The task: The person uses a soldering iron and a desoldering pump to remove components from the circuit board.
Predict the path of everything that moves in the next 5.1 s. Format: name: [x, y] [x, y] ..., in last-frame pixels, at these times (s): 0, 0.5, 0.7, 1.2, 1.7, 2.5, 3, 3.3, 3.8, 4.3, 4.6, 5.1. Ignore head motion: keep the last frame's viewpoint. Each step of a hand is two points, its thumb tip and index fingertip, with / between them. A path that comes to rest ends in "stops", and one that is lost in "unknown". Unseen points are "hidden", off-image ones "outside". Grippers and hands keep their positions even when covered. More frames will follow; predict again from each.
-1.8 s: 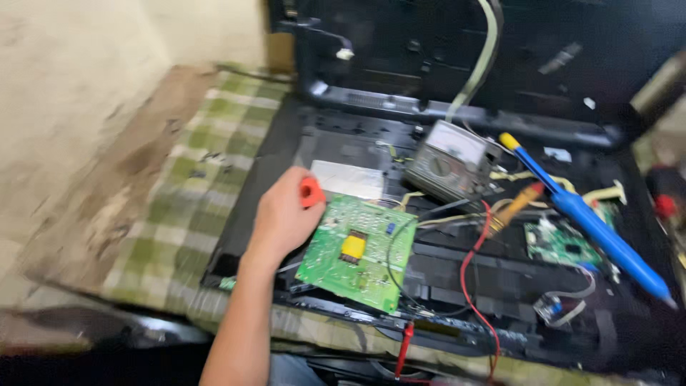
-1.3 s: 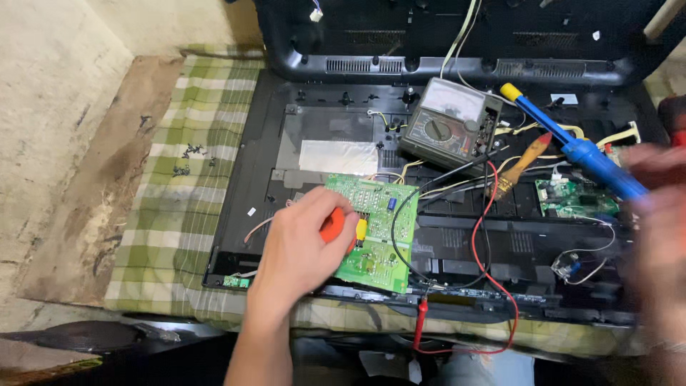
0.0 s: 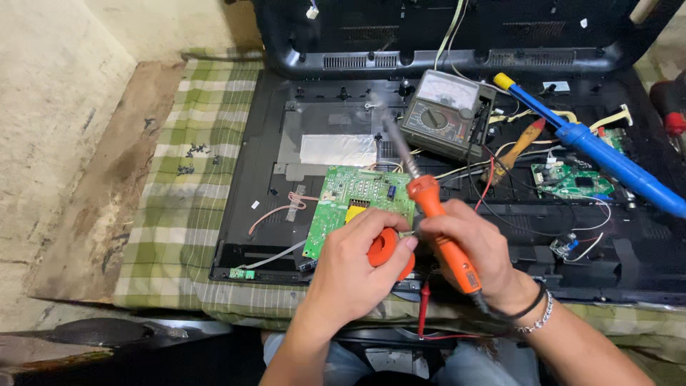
orange solder wire spool: [388, 252] [360, 229] [359, 230] [360, 232] [361, 232] [361, 231] [366, 230] [365, 228] [367, 228] [371, 226] stops
orange-handled soldering iron: [427, 198] [522, 172] [522, 190] [502, 201] stops
left hand: [408, 240]/[406, 230] [366, 219]/[364, 220] [364, 219]/[361, 220] [363, 223]/[361, 224] [363, 224]/[361, 222] [364, 222]/[360, 224] [365, 222]/[365, 223] [367, 219]/[365, 219] [368, 218]/[366, 219] stops
right hand: [434, 236]/[425, 226] [552, 179]/[551, 170] [555, 182]/[549, 185] [525, 184]/[524, 188] [522, 183]/[522, 189] [520, 180]/[519, 186] [521, 181]/[520, 186] [526, 182]/[525, 187] [523, 184]/[522, 188] stops

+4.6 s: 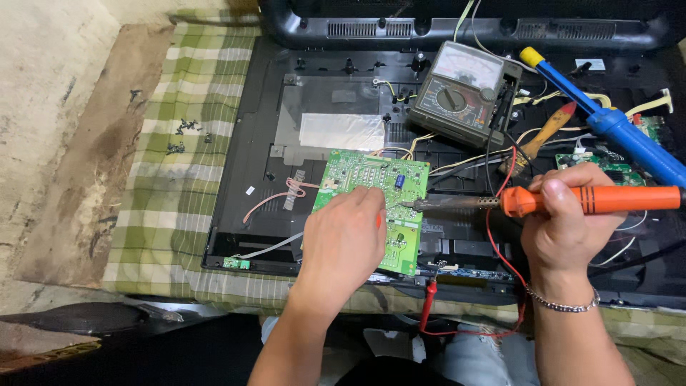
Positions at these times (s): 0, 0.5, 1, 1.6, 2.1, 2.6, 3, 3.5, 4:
orange solder wire spool: [378, 220] [378, 219] [383, 217] [316, 182] [281, 170] stops
orange-handled soldering iron: [520, 202] [521, 200] [519, 203] [519, 203] [525, 206] [536, 203] [525, 242] [512, 291] [503, 288]
left hand: [378, 211]/[376, 213] [376, 211]/[376, 211] [379, 209]/[377, 211] [326, 170]/[324, 175] [300, 162]/[261, 138] [340, 215]/[311, 194] [341, 208]/[317, 192] [335, 211]/[315, 191] [333, 211]/[314, 192]
right hand: [550, 186]/[547, 188] [554, 185]/[550, 186] [552, 185]/[550, 187] [551, 187]/[550, 189] [558, 189]/[557, 191] [577, 191]/[566, 191] [665, 266]/[631, 250] [526, 323]/[529, 289] [515, 320]/[519, 289]

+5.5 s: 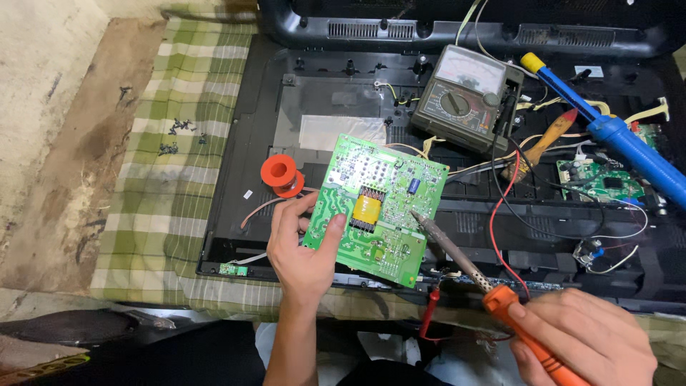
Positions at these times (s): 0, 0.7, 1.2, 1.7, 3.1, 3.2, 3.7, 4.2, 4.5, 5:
orange-handled soldering iron: [504, 305] outside outside [675, 284] [523, 257] [521, 257] [520, 257] [521, 257] [608, 250] outside
blue desoldering pump with yellow cap: [609, 131] [609, 128] [536, 237] outside [255, 137] [258, 137] [289, 144] [301, 144] [265, 232] [613, 128]
left hand: [338, 218]/[317, 200] [353, 236]/[317, 210] [589, 304]/[542, 216] outside/[508, 362] [213, 152]/[254, 102] [225, 155]/[253, 109] [271, 155]/[284, 118] [299, 141]/[305, 124] [221, 295]/[283, 192] [318, 176]/[270, 130]
right hand: [516, 333]/[510, 313] [643, 173]/[668, 136] [568, 310]/[655, 285] [618, 300]/[658, 294] [554, 271]/[553, 244] [549, 270]/[546, 244] [548, 269]/[544, 247] [550, 269]/[544, 246] [626, 325]/[636, 260] [646, 240]/[679, 213]

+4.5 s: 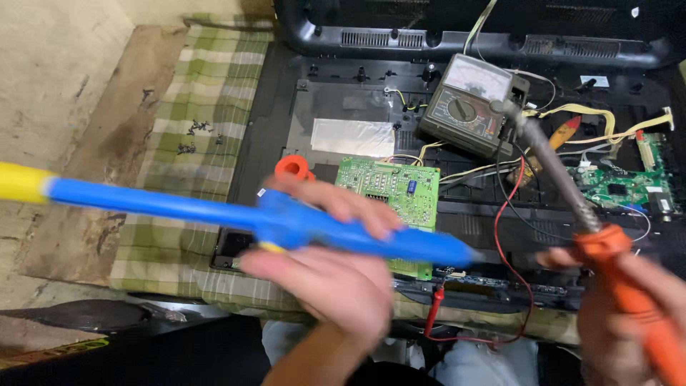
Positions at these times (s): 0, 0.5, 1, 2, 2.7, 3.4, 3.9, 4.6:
orange solder wire spool: [293, 169] [293, 169] [342, 218] [390, 204] [395, 209] stops
orange-handled soldering iron: [606, 249] outside [660, 225] [531, 270] [513, 259] [503, 264] [505, 264] [518, 275]
blue desoldering pump with yellow cap: [281, 222] [613, 134] [583, 138] stops
left hand: [246, 268]/[302, 181] [329, 173]/[286, 129] [360, 210]/[358, 192] [388, 204]/[392, 195] [387, 211]/[392, 199] [383, 212]/[393, 206] [385, 205]/[393, 202] [377, 212]/[394, 201]
right hand: [621, 320]/[632, 259] [643, 241]/[675, 215] [603, 258]/[636, 245] [566, 293]/[554, 267] [545, 281]/[536, 257] [525, 286]/[517, 260] [530, 290]/[518, 261] [548, 311]/[530, 268]

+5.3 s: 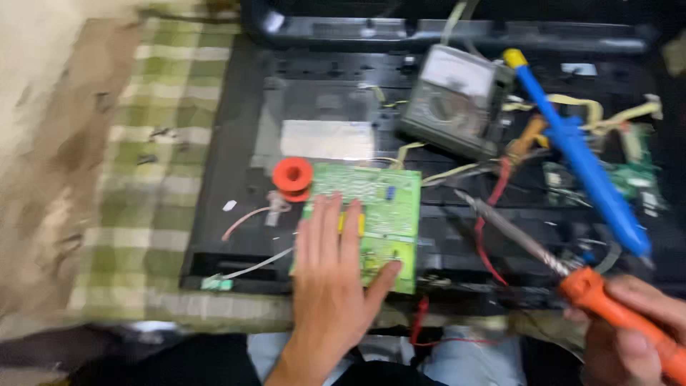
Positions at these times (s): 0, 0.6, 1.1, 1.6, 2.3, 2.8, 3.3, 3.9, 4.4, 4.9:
orange-handled soldering iron: [584, 289] outside outside outside outside hidden hidden hidden hidden hidden
green circuit board with yellow transformer: [362, 226] [362, 227] [346, 225] [330, 217] [350, 216] [368, 215] [366, 223] stops
small orange-handled screwdriver: hidden hidden hidden hidden outside hidden hidden [549, 271] [563, 280] [566, 280]
left hand: [399, 259]/[357, 201] [353, 210]/[306, 188] [320, 209]/[299, 199] [302, 205]/[288, 188] unknown
right hand: [634, 331]/[614, 282] outside outside outside outside unknown

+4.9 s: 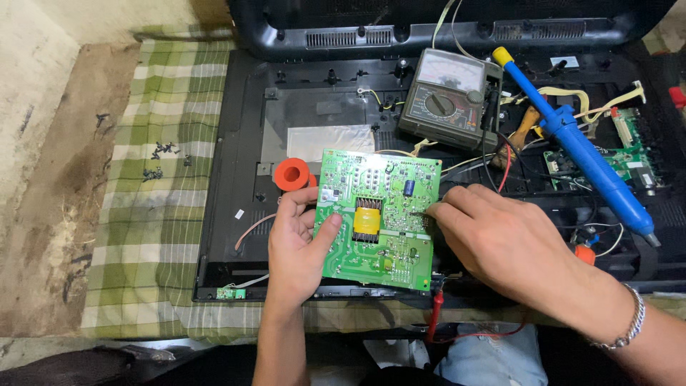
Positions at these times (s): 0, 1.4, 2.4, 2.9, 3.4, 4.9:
small orange-handled screwdriver: [581, 252] [583, 255] hidden hidden [564, 243] [570, 251]
right hand: [444, 222]/[442, 215] [444, 228]/[442, 218] [447, 226]/[437, 208] [452, 204]/[442, 198] [429, 225]/[424, 219] [451, 223]/[437, 216]

